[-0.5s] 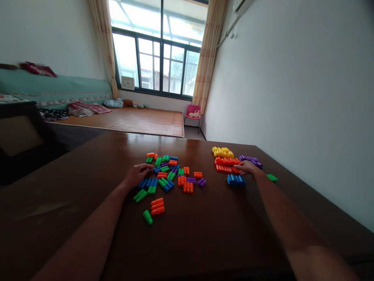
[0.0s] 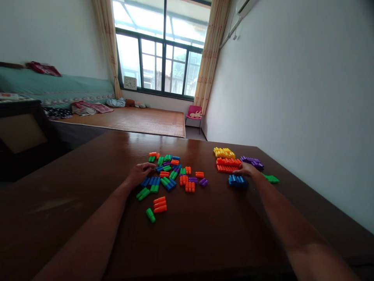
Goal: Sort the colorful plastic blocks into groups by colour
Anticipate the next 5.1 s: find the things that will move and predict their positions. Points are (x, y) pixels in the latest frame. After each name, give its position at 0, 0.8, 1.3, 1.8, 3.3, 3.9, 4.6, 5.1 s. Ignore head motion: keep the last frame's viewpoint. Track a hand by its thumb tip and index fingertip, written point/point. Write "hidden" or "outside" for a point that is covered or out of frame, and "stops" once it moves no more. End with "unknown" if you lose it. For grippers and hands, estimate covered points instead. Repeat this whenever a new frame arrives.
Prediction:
orange block: (233, 166) (228, 159) (229, 162) hidden hidden hidden hidden hidden
orange three-peg block: (190, 187) (190, 187) (190, 187) (190, 187) (213, 160) hidden hidden hidden
orange three-peg block: (183, 180) (183, 180) (183, 180) (183, 180) (160, 165) (165, 173) (215, 158) (222, 162)
left hand: (153, 169)/(156, 168) (153, 169)/(156, 168) (153, 169)/(156, 168) (153, 169)/(156, 168) (158, 165)/(158, 161) (146, 162)/(149, 160) (150, 165)/(152, 164) (150, 166)/(153, 165)

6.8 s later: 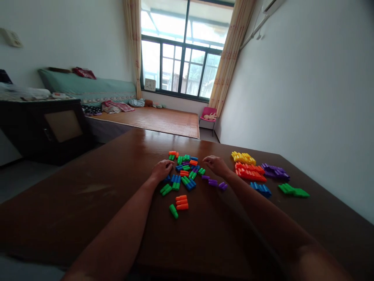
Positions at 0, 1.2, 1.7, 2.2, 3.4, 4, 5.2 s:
orange three-peg block: (182, 202) (182, 202) (182, 202) (182, 202) (182, 202) (251, 164) hidden
orange two-peg block: (193, 163) (262, 172) hidden hidden hidden hidden hidden
right hand: (206, 163)/(205, 162) (265, 175)/(268, 176) (198, 170)/(196, 168) unknown

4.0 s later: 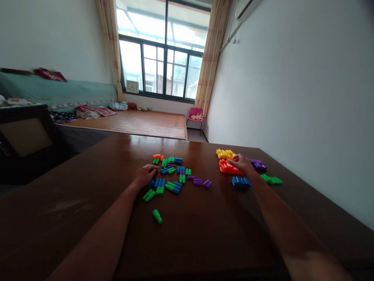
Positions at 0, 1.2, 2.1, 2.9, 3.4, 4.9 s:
orange two-peg block: (157, 157) (160, 156) (243, 164) hidden hidden hidden
small orange block: (162, 158) (162, 158) (162, 158) (162, 158) (174, 152) hidden
right hand: (226, 160)/(230, 159) (161, 156)/(161, 157) (245, 164)/(245, 167) (173, 159)/(168, 156) (174, 154)/(176, 153) (204, 184)/(202, 179)

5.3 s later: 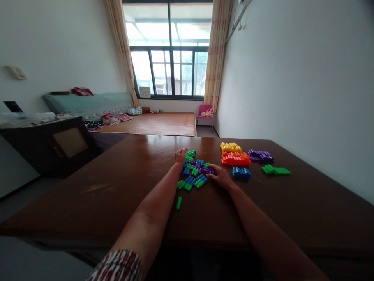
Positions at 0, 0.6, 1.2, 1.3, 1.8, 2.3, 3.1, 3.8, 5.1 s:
narrow green block: (179, 203) (179, 203) (201, 207) (202, 203) hidden hidden (189, 175) stops
green two-peg block: (206, 165) (206, 165) (206, 165) (206, 165) (206, 165) (202, 158) (196, 163) (286, 168) (278, 171)
right hand: (207, 175)/(206, 167) (211, 169)/(210, 162) (210, 167)/(208, 165) (210, 167)/(209, 165) (211, 166)/(209, 162) (202, 163)/(201, 159) (194, 166)/(193, 161) (289, 165)/(289, 167) (216, 169)/(215, 167)

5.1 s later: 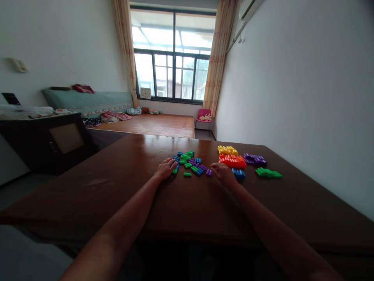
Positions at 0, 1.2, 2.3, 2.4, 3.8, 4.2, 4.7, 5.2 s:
blue three-peg block: (199, 172) (195, 174) (246, 176) (248, 177) (247, 176) hidden hidden hidden
blue three-peg block: hidden hidden (197, 160) (197, 160) hidden (246, 173) stops
left hand: (176, 162)/(177, 160) (190, 180)/(192, 173) (184, 174)/(188, 170) (183, 172)/(188, 170) (171, 163)/(175, 162) (169, 163)/(174, 163) (170, 163)/(174, 163) (172, 163)/(174, 159)
right hand: (214, 169)/(213, 167) (194, 179)/(193, 171) (251, 176)/(251, 176) (252, 176)/(252, 175) unknown

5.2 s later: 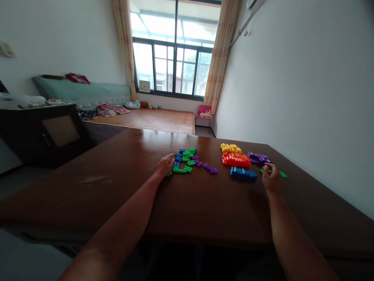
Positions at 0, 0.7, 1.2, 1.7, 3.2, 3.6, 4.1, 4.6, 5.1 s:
blue block: (176, 165) (174, 166) (181, 157) (203, 151) (250, 170) (245, 169) (249, 166) (250, 171) (249, 170)
left hand: (173, 160)/(175, 156) (169, 159)/(173, 154) (182, 162)/(183, 158) (181, 165)/(181, 161) stops
right hand: (264, 166)/(264, 164) (178, 167)/(174, 163) (183, 160)/(185, 155) (206, 151)/(207, 148) (252, 166)/(252, 167) (245, 166)/(249, 168) (253, 167)/(253, 167) (253, 170)/(253, 171) (251, 170)/(251, 169)

